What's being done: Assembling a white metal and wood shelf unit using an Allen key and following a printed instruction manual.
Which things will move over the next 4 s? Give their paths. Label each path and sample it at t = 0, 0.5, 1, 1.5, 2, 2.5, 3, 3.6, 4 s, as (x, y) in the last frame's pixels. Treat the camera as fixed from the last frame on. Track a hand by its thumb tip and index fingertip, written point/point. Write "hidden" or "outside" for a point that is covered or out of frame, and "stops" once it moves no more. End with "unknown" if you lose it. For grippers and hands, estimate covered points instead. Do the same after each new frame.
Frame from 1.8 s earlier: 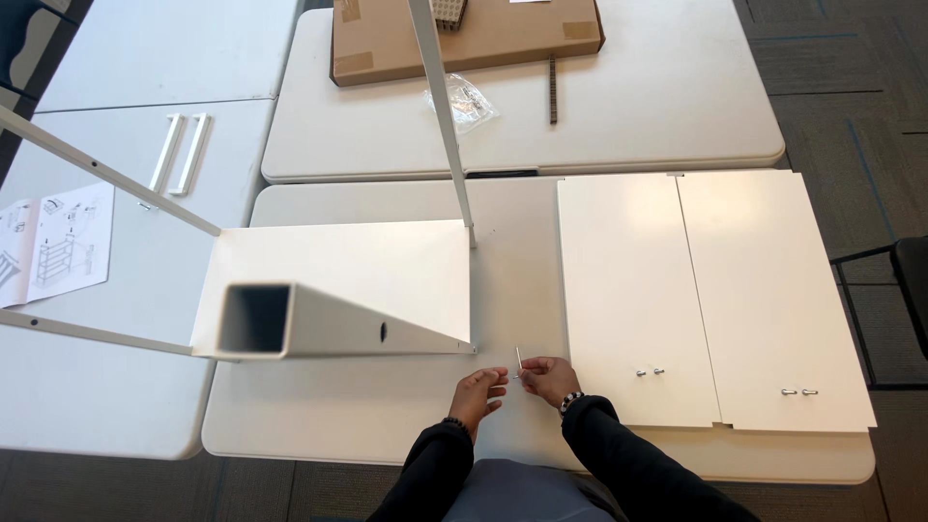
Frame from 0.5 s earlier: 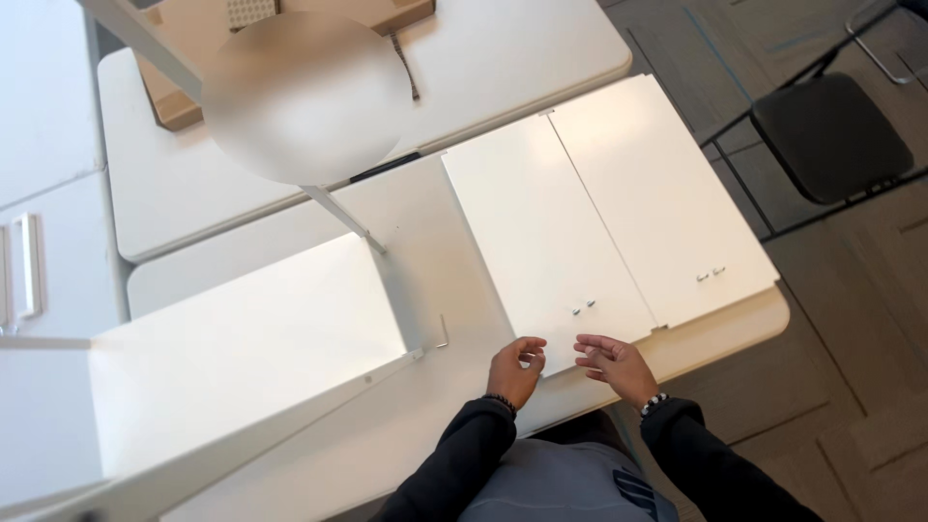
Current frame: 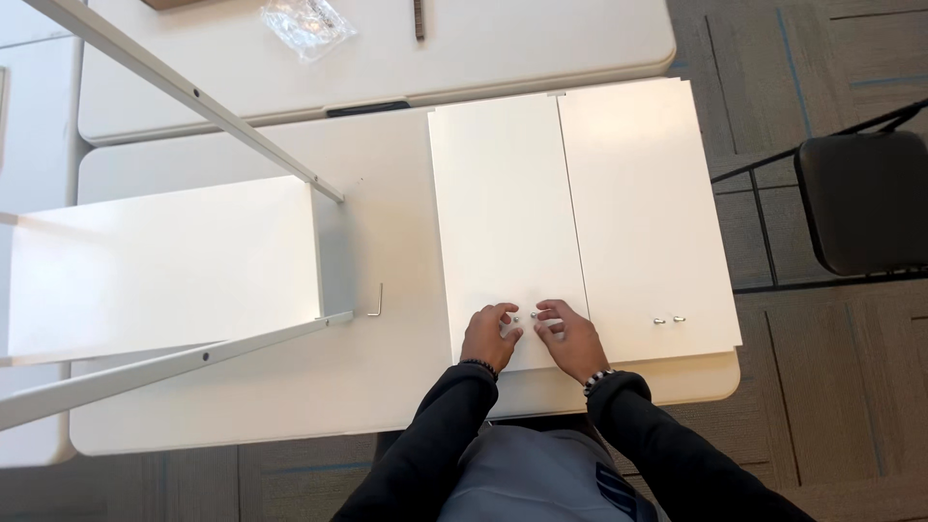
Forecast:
silver screw: (515, 319) (518, 320) (471, 292) hidden hidden hidden hidden (285, 296) (285, 296)
silver screw: (534, 316) (532, 316) (514, 299) (480, 309) (445, 315) (389, 308) (293, 282) (301, 280) (301, 280)
left hand: (520, 329)/(516, 310) (520, 324)/(522, 319) (480, 299)/(478, 296) (404, 305)/(409, 300) (384, 327)/(390, 321) (378, 325)/(382, 323) (274, 310)/(275, 303) (281, 315)/(272, 302) (405, 384)/(400, 390)
right hand: (539, 324)/(540, 305) (535, 319)/(531, 312) (509, 309)/(516, 305) (474, 312)/(480, 309) (440, 321)/(444, 317) (383, 313)/(386, 307) (298, 289)/(297, 281) (312, 283)/(307, 271) (422, 299)/(416, 293)

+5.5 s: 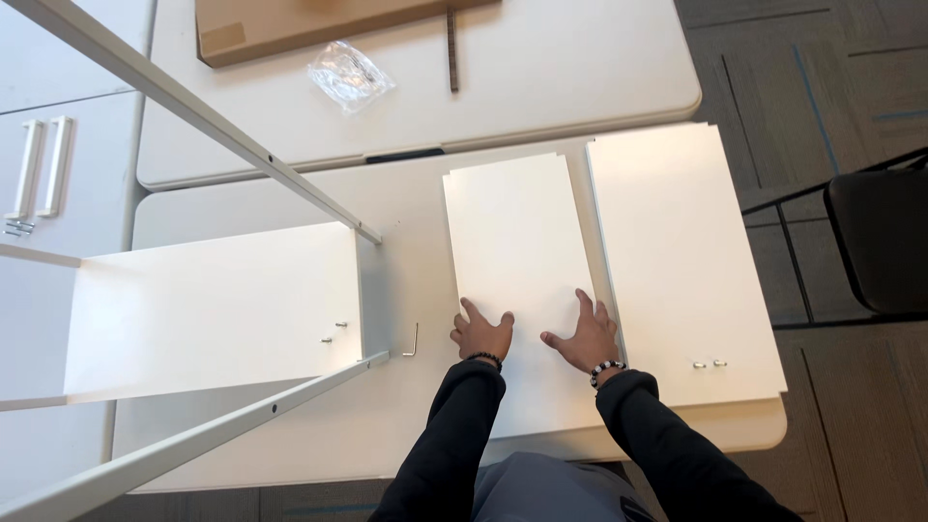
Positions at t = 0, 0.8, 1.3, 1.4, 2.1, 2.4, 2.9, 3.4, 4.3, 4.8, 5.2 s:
white shelf panel with notched corners: (525, 290) (539, 291) (568, 262) (568, 256) (618, 166) (688, 139) hidden hidden hidden hidden hidden
left hand: (508, 315)/(463, 300) (498, 301)/(463, 304) (543, 297)/(526, 282) (542, 288)/(533, 273) (570, 249)/(550, 216) (571, 243)/(549, 193) unknown
right hand: (547, 334)/(579, 292) (562, 292)/(611, 281) (600, 256)/(669, 221) (603, 259)/(676, 210) (617, 329)/(598, 295) (677, 292)/(694, 236) outside unknown

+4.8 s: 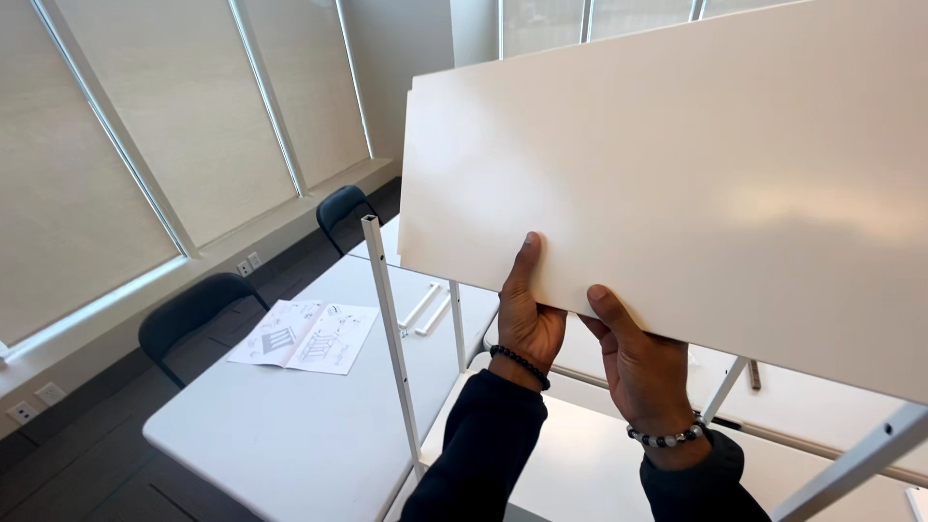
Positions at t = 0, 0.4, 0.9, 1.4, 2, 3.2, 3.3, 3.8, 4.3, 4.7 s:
white shelf panel with notched corners: (660, 188) (614, 185) (609, 229) (602, 239) (593, 280) (584, 271) (583, 269) (581, 270) (579, 283) (592, 297)
left hand: (531, 235)/(540, 233) (505, 237)/(512, 233) (534, 265)/(532, 266) (536, 269)/(524, 272) (522, 305)/(508, 302) (519, 296)/(504, 292) (518, 294)/(502, 290) (514, 294)/(498, 289) (514, 309)/(498, 303) (514, 328)/(500, 322)
right hand: (597, 294)/(638, 250) (572, 287)/(615, 244) (612, 305)/(635, 299) (607, 312)/(627, 306) (584, 347)/(612, 329) (588, 343)/(617, 317) (589, 343)/(618, 318) (583, 335)/(609, 312) (581, 353)/(607, 329) (578, 376)/(609, 345)

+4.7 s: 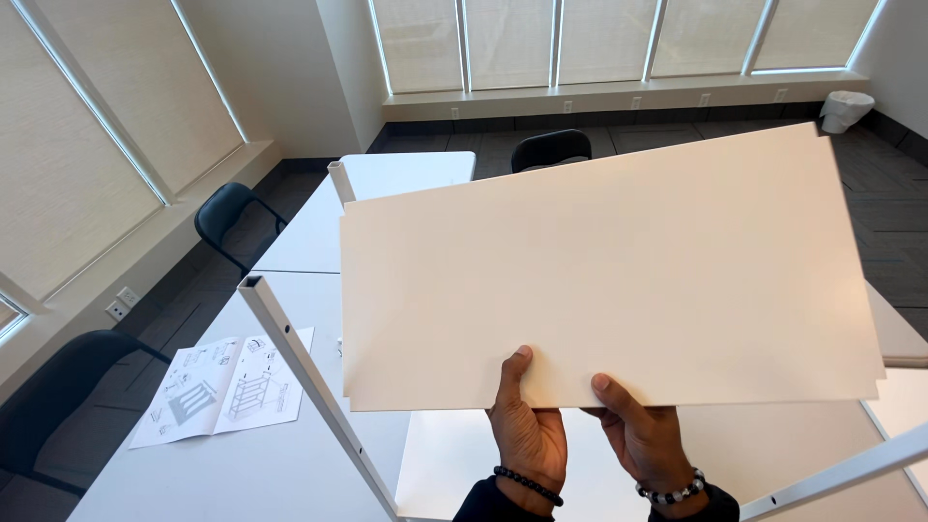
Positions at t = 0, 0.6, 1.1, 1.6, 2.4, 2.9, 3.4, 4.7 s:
white shelf panel with notched corners: (597, 286) (568, 319) (565, 327) (564, 331) (571, 329) (566, 313) (559, 306) (573, 293)
left hand: (523, 349)/(497, 341) (529, 373)/(496, 351) (523, 387)/(492, 368) (525, 390)/(486, 369) (487, 402)/(478, 365) (475, 368)/(465, 353) (472, 349)/(467, 347) (322, 346)/(279, 316)
right hand: (598, 378)/(619, 332) (602, 406)/(623, 361) (608, 409)/(620, 374) (609, 403)/(617, 371) (600, 391)/(614, 371) (590, 365)/(598, 367) (577, 353)/(594, 341) (557, 346)/(568, 324)

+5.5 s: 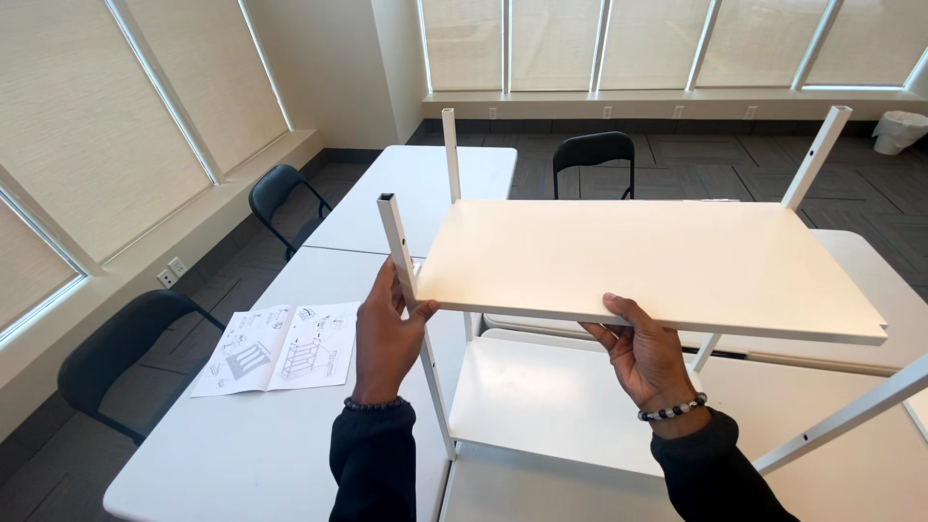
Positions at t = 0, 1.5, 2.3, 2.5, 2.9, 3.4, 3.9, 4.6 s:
white shelf panel with notched corners: (635, 264) (609, 287) (594, 312) (594, 311) (589, 328) (589, 336) (588, 335) (595, 337)
white shelf frame with four metal legs: (558, 399) (603, 408) (599, 421) (599, 418) (594, 425) (596, 431) (583, 434) (590, 436)
left hand: (442, 302)/(395, 249) (577, 332)/(570, 341) (555, 366)/(547, 347) (551, 372)/(544, 353) (548, 394)/(535, 372) (549, 399)/(545, 378) (606, 401)/(586, 379) (743, 400)/(700, 368)
right hand: (611, 309)/(622, 292) (769, 397)/(743, 392) (859, 418)/(853, 374) (857, 414)/(837, 381) (853, 415)/(806, 386) (866, 414)/(797, 379) (808, 397)/(808, 370) (797, 402)/(795, 371)

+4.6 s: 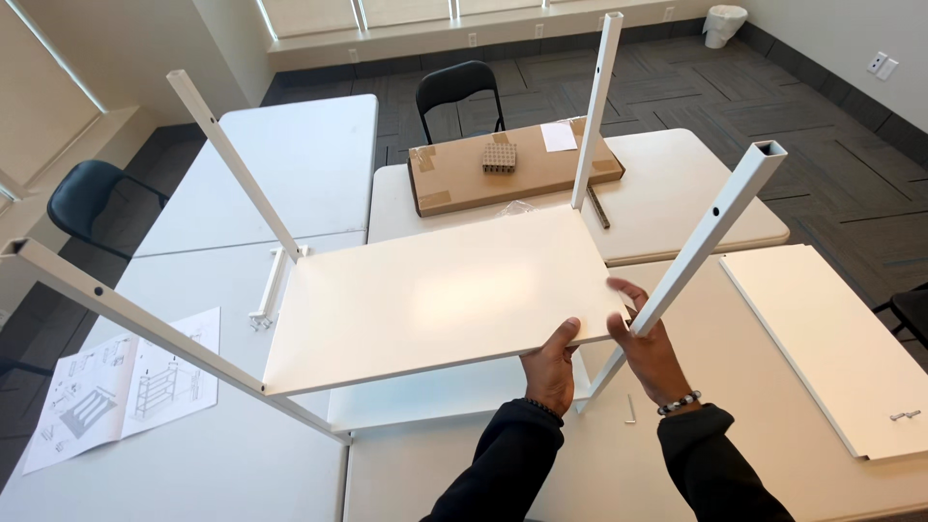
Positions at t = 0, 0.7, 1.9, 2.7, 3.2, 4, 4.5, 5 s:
white shelf panel with notched corners: (442, 294) (443, 296) (456, 298) stops
left hand: (579, 320)/(545, 297) (570, 326)/(549, 317) (572, 334)/(541, 317) (573, 342)/(545, 326) (575, 341)/(549, 324) (577, 336)/(544, 312) stops
right hand: (614, 314)/(618, 281) (556, 398)/(554, 380) (657, 348)/(646, 341) (641, 351)/(639, 343) (647, 353)/(646, 345) (649, 351)/(649, 341) stops

